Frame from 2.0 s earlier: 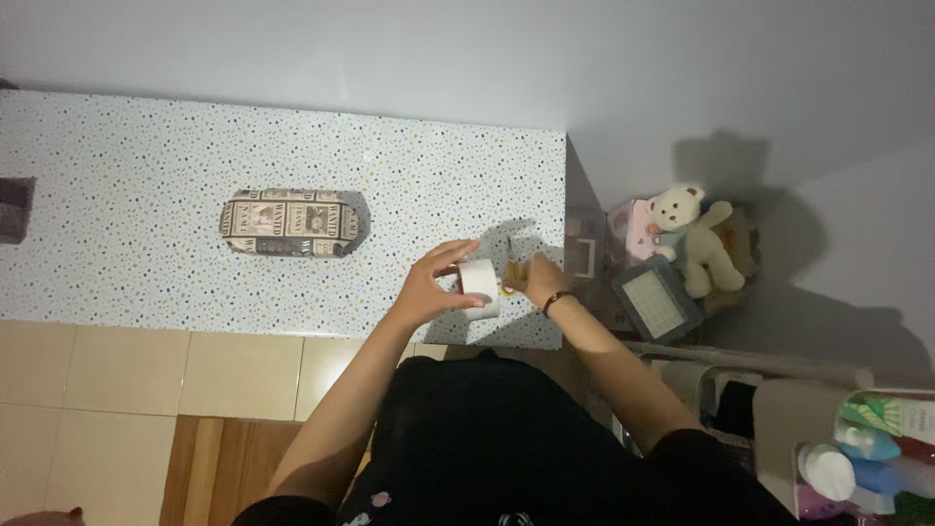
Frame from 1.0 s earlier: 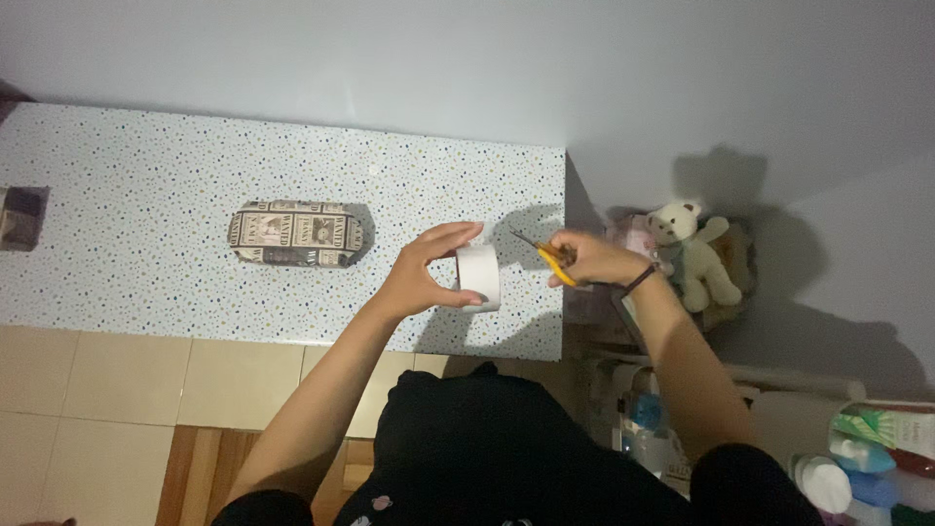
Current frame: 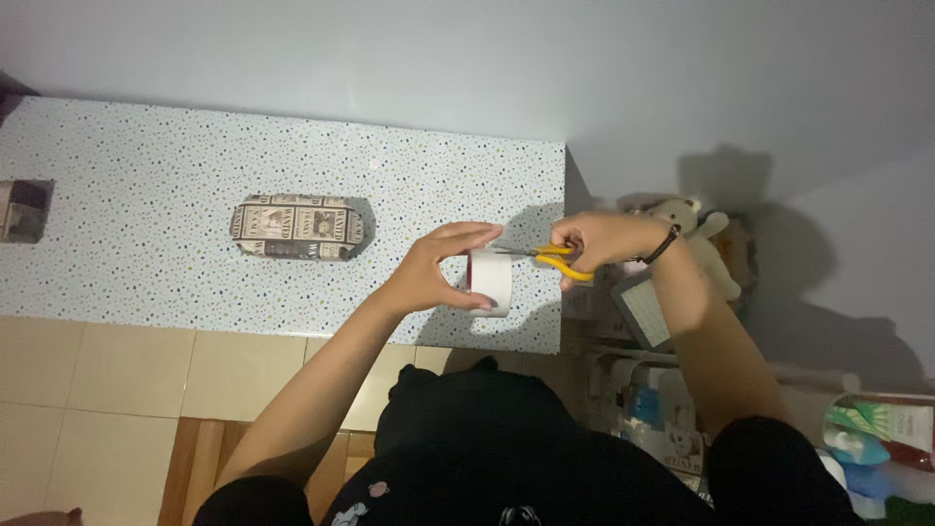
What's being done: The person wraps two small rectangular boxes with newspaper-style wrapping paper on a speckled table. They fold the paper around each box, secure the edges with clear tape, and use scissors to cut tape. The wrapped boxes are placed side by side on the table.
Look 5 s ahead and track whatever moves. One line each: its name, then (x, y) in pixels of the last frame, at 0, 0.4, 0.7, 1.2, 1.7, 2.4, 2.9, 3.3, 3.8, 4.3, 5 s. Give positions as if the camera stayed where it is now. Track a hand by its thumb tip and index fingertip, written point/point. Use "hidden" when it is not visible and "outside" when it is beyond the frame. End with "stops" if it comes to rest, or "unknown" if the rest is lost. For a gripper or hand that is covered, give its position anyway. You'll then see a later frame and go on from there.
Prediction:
roll of clear tape: (489, 282) (492, 283) (496, 281) (496, 283) (495, 283) (496, 282) (495, 282) (495, 280) (492, 285) (463, 281) (462, 290)
yellow-handled scissors: (546, 257) (546, 254) (546, 256) (546, 255) (544, 253) (538, 252) (535, 250) (532, 247) (531, 245) (522, 232) (507, 236)
left hand: (487, 309)/(498, 234) (489, 311)/(502, 235) (492, 311)/(504, 236) (492, 312)/(505, 236) (492, 312)/(505, 236) (492, 309)/(504, 234) (492, 307)/(503, 231) (494, 306)/(504, 232) (496, 306)/(502, 225) (475, 299)/(472, 213) (467, 274)/(446, 228)
right hand: (565, 286)/(569, 264) (564, 286)/(572, 261) (565, 288)/(568, 264) (565, 288)/(574, 262) (565, 272)/(582, 248) (558, 280)/(579, 248) (557, 265)/(578, 243) (553, 272)/(575, 241) (557, 254)/(573, 242) (524, 252)/(556, 251) (499, 250)/(500, 257)

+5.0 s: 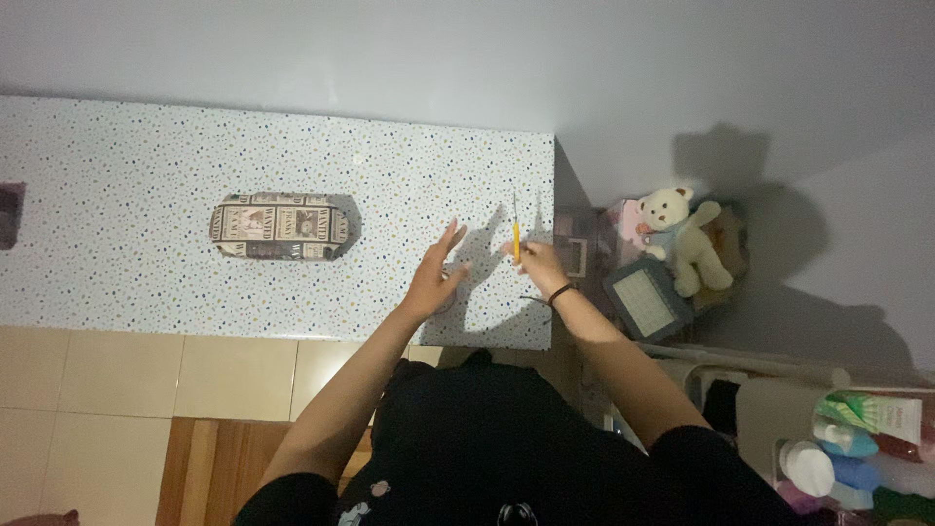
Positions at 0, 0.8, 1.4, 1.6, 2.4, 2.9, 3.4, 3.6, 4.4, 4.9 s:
yellow-handled scissors: (516, 234) (528, 205) (518, 213) (514, 214) (519, 206) (518, 201) (530, 199) (540, 209) (537, 269) (536, 265)
left hand: (468, 267)/(453, 219) (480, 252)/(469, 202) (483, 269)/(491, 248) (482, 266)/(494, 243) (483, 255)/(486, 231) (471, 253)/(483, 230) (475, 256)/(489, 229) (474, 252)/(484, 225) (478, 262)/(493, 231) (478, 262)/(493, 233)
right hand: (506, 247)/(506, 254) (505, 225)/(504, 216) (507, 240)/(507, 237) (503, 239)/(503, 238) (507, 233)/(505, 230) (503, 229)/(503, 226) (509, 222)/(508, 219) (526, 232)/(527, 229) (543, 307)/(545, 272) (541, 302)/(544, 274)

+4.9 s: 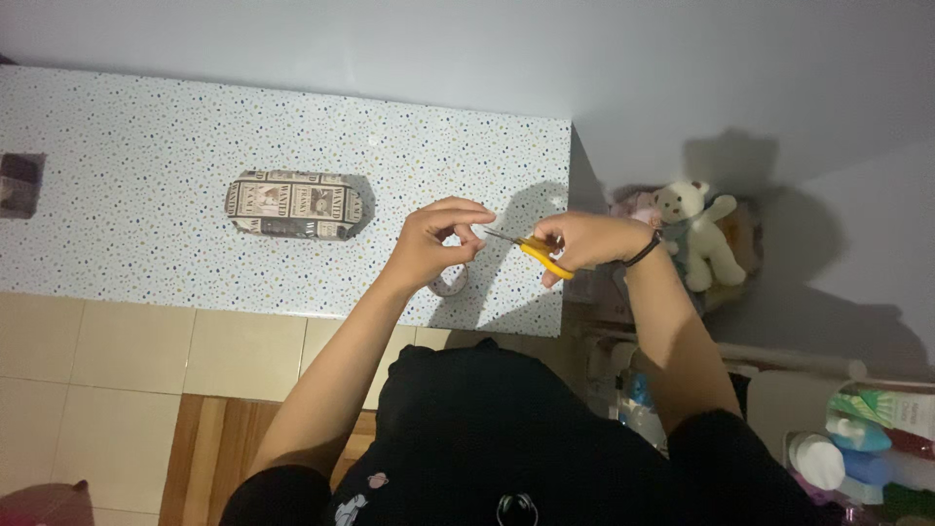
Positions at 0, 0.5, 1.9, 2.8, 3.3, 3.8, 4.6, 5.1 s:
yellow-handled scissors: (535, 251) (532, 247) (532, 249) (536, 248) (516, 240) (514, 257) (555, 213) (600, 164)
left hand: (476, 252)/(489, 221) (470, 247)/(485, 215) (480, 251)/(490, 219) (475, 250)/(486, 201) (466, 243)/(470, 178) (463, 235)/(466, 179) (458, 224)/(431, 165) (466, 229)/(409, 181)
right hand: (542, 287)/(543, 259) (542, 272)/(556, 261) (544, 284)/(550, 260) (543, 279)/(546, 256) (515, 254)/(533, 258) (514, 277)/(532, 267) (493, 203)/(490, 202) (458, 180)/(454, 176)

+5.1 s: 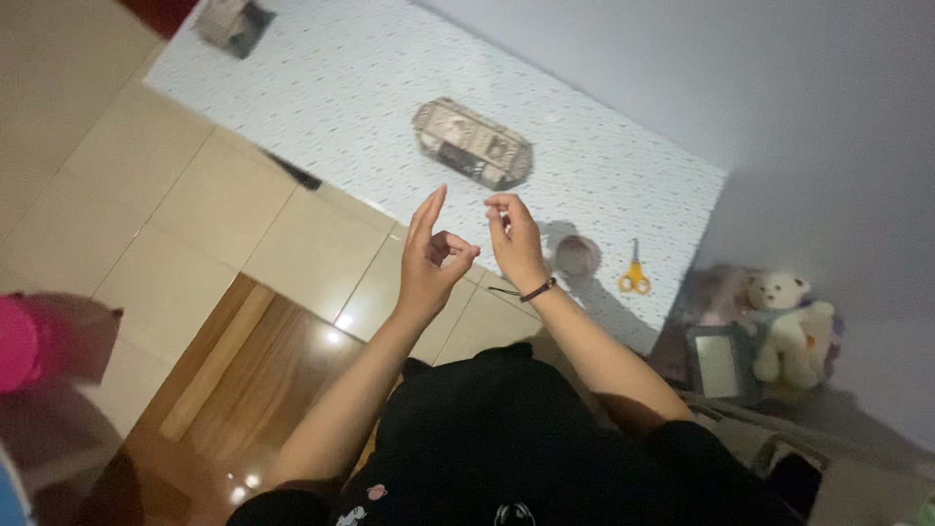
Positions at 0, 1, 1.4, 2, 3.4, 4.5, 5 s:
long box in newspaper-print wrapping: (472, 143) (472, 143) (472, 143) (472, 143) (472, 143) (357, 165) (349, 177)
left hand: (473, 253)/(443, 189) (393, 278)/(315, 250) (349, 263)/(303, 244) (338, 199)/(297, 189) (222, 143)/(220, 131) (307, 186)/(323, 170) (301, 167)/(304, 149)
right hand: (491, 210)/(490, 206) (377, 212)/(370, 202) (368, 195)/(362, 186) (325, 171)/(318, 159) (339, 138)/(343, 132) (383, 160)/(400, 161) (400, 168)/(412, 170)

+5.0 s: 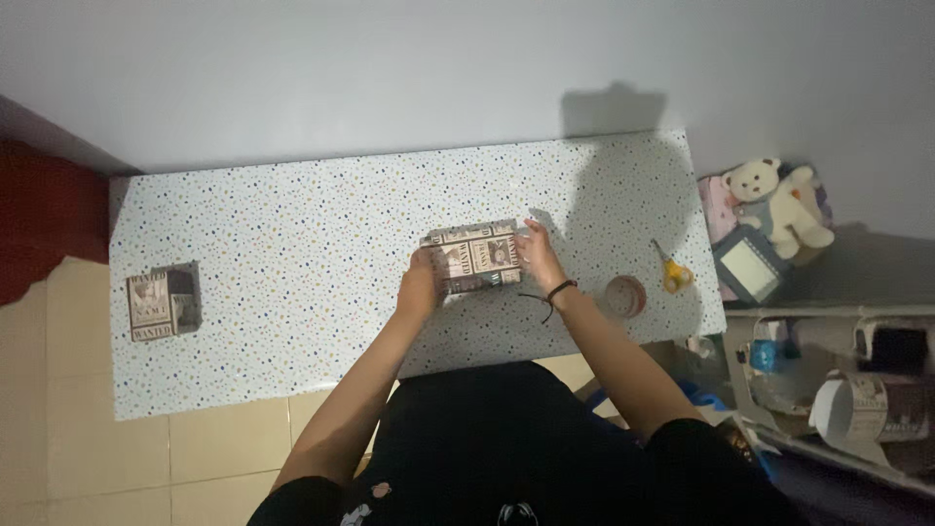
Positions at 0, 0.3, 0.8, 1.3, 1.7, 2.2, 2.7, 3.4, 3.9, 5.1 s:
long box in newspaper-print wrapping: (476, 257) (472, 262) (469, 260) (473, 248) (478, 237) (483, 250) (478, 254) (482, 255) (488, 252) (482, 243)
left hand: (435, 272)/(427, 252) (431, 271)/(424, 259) (431, 271)/(422, 255) (445, 257)/(430, 231) (466, 261)/(472, 217) (470, 276)/(494, 244) (467, 271)/(477, 240) (461, 253)/(459, 242) (490, 245)/(483, 237) (464, 213)/(464, 217)
right hand: (528, 227)/(527, 220) (535, 225)/(525, 221) (531, 224)/(526, 222) (534, 222)/(524, 225) (536, 227)/(527, 233) (547, 198)/(522, 196) (516, 202)/(479, 210) (508, 195)/(473, 203) (496, 199)/(469, 203) (496, 201)/(476, 195)

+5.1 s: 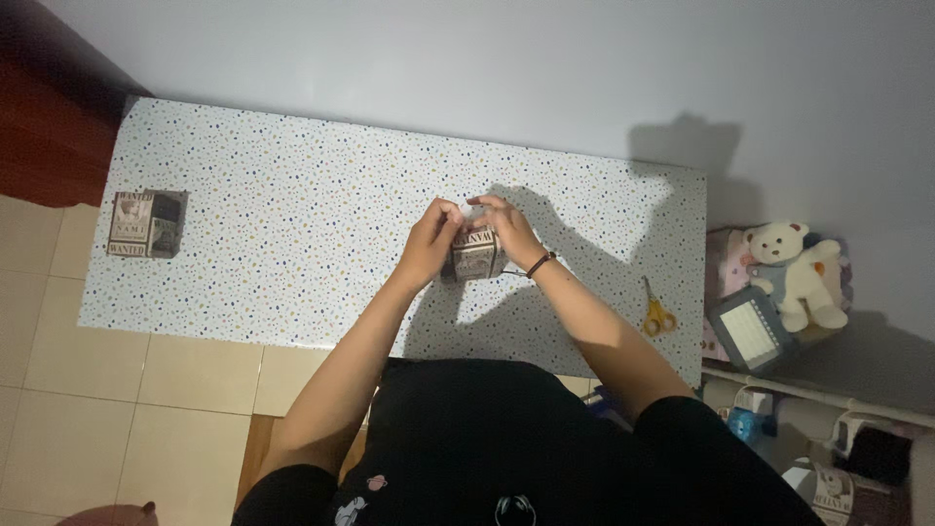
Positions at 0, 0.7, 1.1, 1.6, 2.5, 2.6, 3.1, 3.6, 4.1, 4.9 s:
left hand: (458, 216)/(457, 220) (464, 224)/(461, 222) (467, 224)/(466, 223) (473, 226)/(471, 222) (467, 235)/(458, 221) (468, 236)/(461, 220) (465, 224)/(464, 213) (472, 224)/(460, 216) (468, 222)/(461, 210) (471, 262)/(474, 214)
right hand: (490, 209)/(472, 204) (486, 235)/(476, 205) (485, 234)/(476, 210) (484, 236)/(476, 212) (488, 236)/(474, 213) (488, 236)/(474, 212) (488, 234)/(475, 210) (490, 232)/(476, 209) (489, 234)/(476, 209) (496, 230)/(479, 203)

